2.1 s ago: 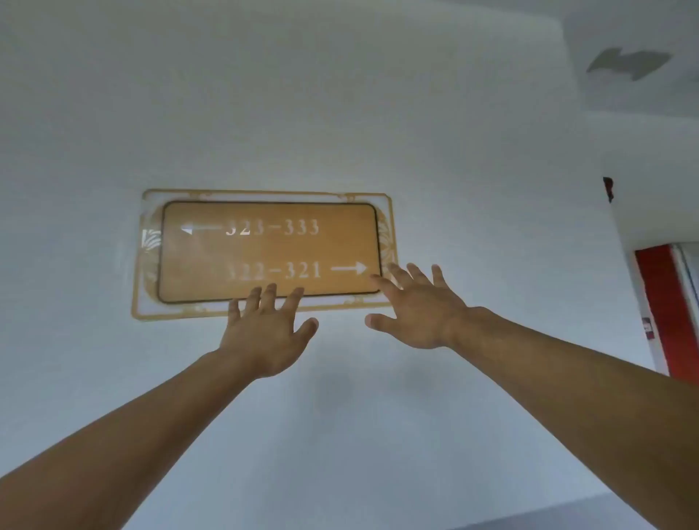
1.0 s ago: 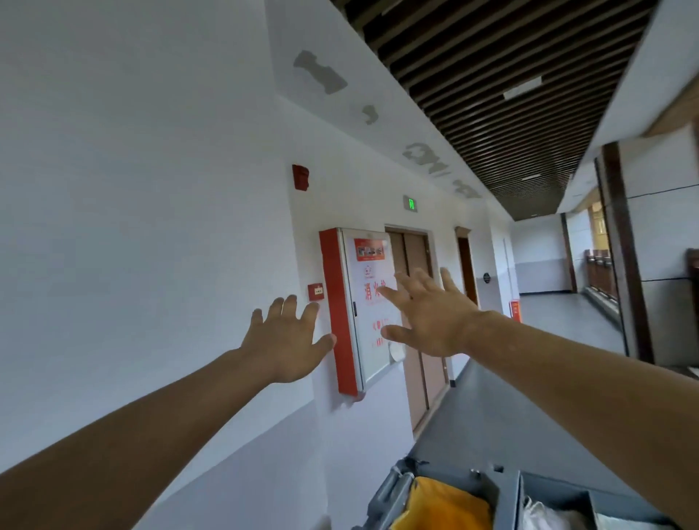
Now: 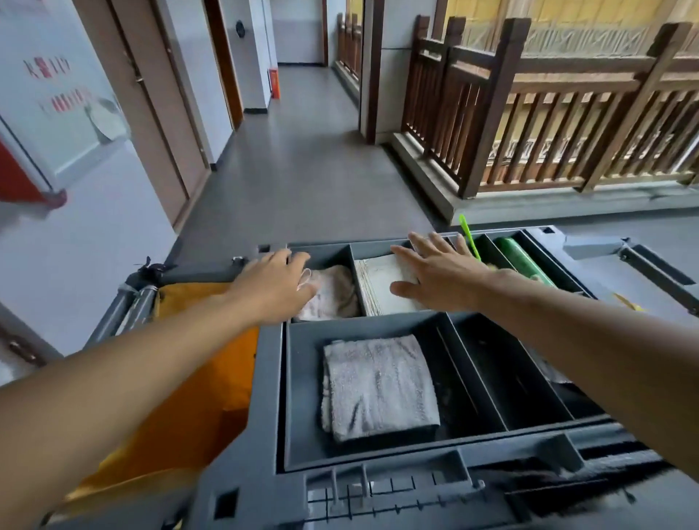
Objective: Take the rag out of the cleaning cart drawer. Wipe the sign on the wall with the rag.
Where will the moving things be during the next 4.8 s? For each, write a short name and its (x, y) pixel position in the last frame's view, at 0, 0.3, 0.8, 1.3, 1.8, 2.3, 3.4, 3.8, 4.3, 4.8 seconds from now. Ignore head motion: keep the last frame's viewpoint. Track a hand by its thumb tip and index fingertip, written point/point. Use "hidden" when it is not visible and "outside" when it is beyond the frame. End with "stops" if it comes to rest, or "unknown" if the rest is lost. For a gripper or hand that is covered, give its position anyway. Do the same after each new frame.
stained beige rag with a dark red loop: (331, 293) (331, 293) (331, 293) (320, 297) (321, 295) (319, 281) (252, 171) outside hidden hidden
left hand: (316, 280)/(304, 256) (308, 300)/(293, 278) (302, 290)/(279, 270) (296, 297)/(282, 266) (298, 296)/(284, 266) (311, 286)/(285, 266) (247, 146)/(251, 126) outside unknown
right hand: (390, 283)/(392, 241) (385, 303)/(384, 266) (340, 295)/(330, 274) (313, 289)/(320, 268) (305, 293)/(318, 275) (314, 274)/(310, 253) (297, 144)/(285, 115) (67, 83)/(111, 93) unknown

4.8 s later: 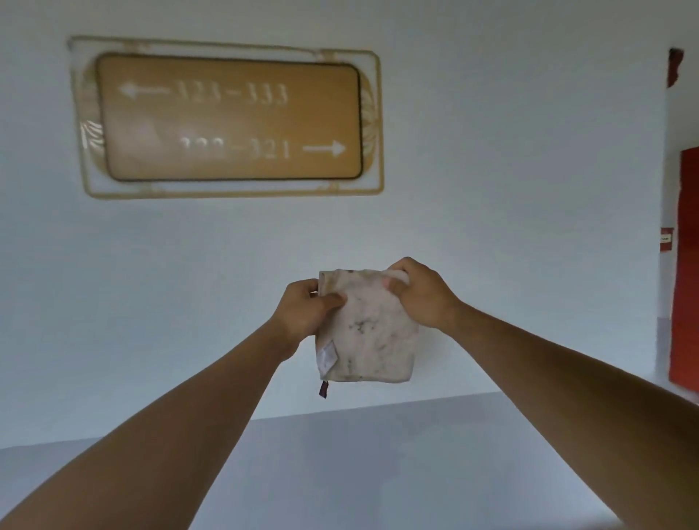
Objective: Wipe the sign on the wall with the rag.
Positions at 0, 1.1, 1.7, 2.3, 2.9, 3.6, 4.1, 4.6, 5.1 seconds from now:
stained beige rag with a dark red loop: (366, 328) (387, 170) (376, 142) (379, 137) (396, 137) (381, 158) (376, 146) (369, 82) (361, 62)
left hand: (341, 297)/(342, 295) (370, 143)/(361, 150) (358, 120)/(349, 127) (335, 124)/(336, 118) (321, 151)/(327, 146) (322, 148)/(320, 151) (323, 149)/(321, 152) stops
right hand: (388, 276)/(389, 278) (404, 139)/(410, 120) (400, 117)/(396, 114) (368, 152)/(385, 123) (390, 141)/(381, 144) (371, 164)/(364, 171) (363, 152)/(360, 154) (354, 89)/(365, 74) (344, 71)/(366, 36)

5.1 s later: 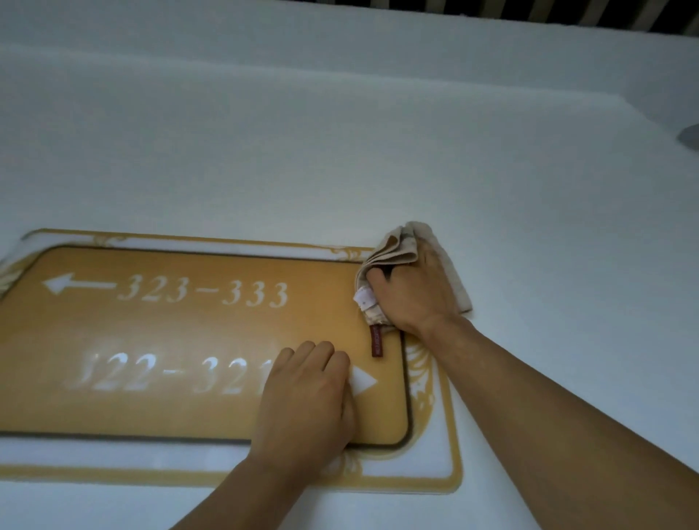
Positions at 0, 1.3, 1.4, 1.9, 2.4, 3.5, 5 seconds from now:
stained beige rag with a dark red loop: (399, 257) (392, 256) (397, 259) (413, 287) (428, 400) (368, 519) outside
left hand: (335, 383)/(335, 390) (285, 453)/(281, 458) (285, 454)/(279, 457) (282, 451)/(281, 456) (259, 487)/(252, 490) outside outside
right hand: (375, 264)/(403, 232) (369, 275)/(395, 243) (392, 274)/(404, 245) (417, 292)/(417, 268) (438, 438)/(456, 398) outside/(379, 508) outside

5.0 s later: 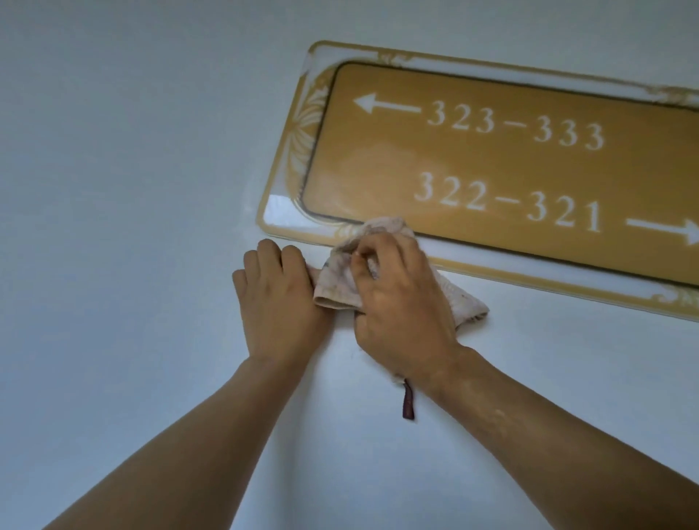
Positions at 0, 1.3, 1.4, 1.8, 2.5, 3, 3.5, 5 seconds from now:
stained beige rag with a dark red loop: (377, 273) (349, 265) (344, 263) (326, 260) (287, 252) (297, 218) (301, 176) (342, 108)
left hand: (303, 281)/(295, 285) (223, 196)/(218, 151) (224, 197)/(218, 151) (226, 200)/(220, 153) (228, 150)/(231, 125) (216, 139)/(235, 118) (216, 131)/(228, 124) outside
right hand: (371, 297)/(367, 261) (333, 249)/(328, 238) (325, 247)/(322, 241) (285, 241)/(285, 239) (253, 215)/(252, 207) (276, 188)/(268, 167) (279, 137)/(278, 116) (298, 33)/(309, 23)

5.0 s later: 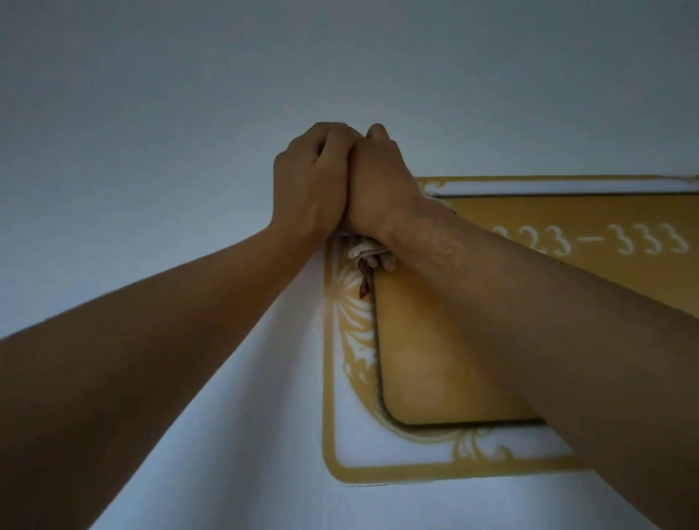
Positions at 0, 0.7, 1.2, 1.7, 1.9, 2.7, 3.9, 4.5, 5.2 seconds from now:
stained beige rag with a dark red loop: (374, 246) (383, 228) (382, 218) (385, 225) (413, 225) (665, 221) outside outside outside
left hand: (341, 136)/(361, 134) (288, 200)/(289, 200) (327, 198)/(332, 206) (332, 215)/(344, 218) (382, 199)/(386, 215) (679, 194)/(625, 205) outside outside outside
right hand: (312, 176)/(319, 162) (330, 190)/(346, 177) (336, 191)/(351, 169) (345, 190)/(349, 175) (385, 187)/(383, 173) (655, 193)/(648, 171) outside outside outside

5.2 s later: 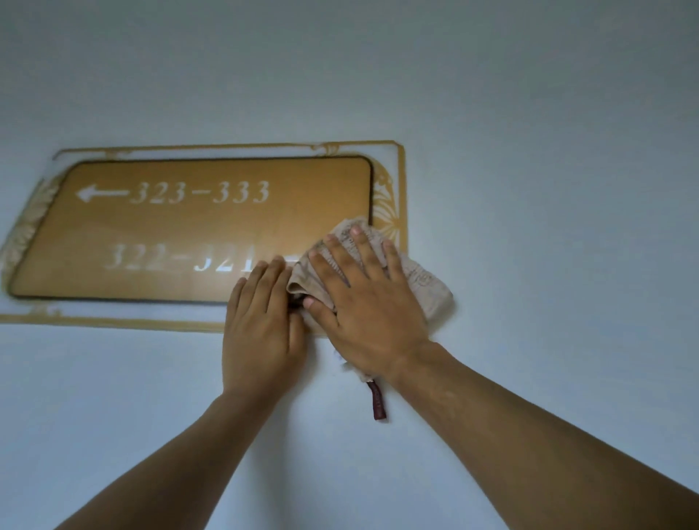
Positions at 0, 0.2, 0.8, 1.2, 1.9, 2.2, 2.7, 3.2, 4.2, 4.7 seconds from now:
stained beige rag with a dark red loop: (369, 282) (369, 280) (347, 207) (336, 169) (331, 176) (327, 198) (313, 245) (289, 294) (280, 282) (285, 257)
left hand: (290, 310)/(285, 270) (281, 312)/(274, 273) (281, 313)/(273, 275) (279, 315)/(275, 278) (271, 316)/(277, 286) (268, 319)/(272, 296) (261, 330)/(267, 303) (251, 364)/(215, 327) (239, 389)/(221, 345) (245, 403)/(226, 351)
right hand: (313, 295)/(319, 246) (309, 290)/(317, 244) (294, 217)/(296, 182) (283, 165)/(294, 136) (282, 173)/(291, 143) (276, 195)/(285, 162) (260, 250)/(270, 209) (229, 302)/(251, 253) (226, 285)/(235, 239) (224, 255)/(248, 211)

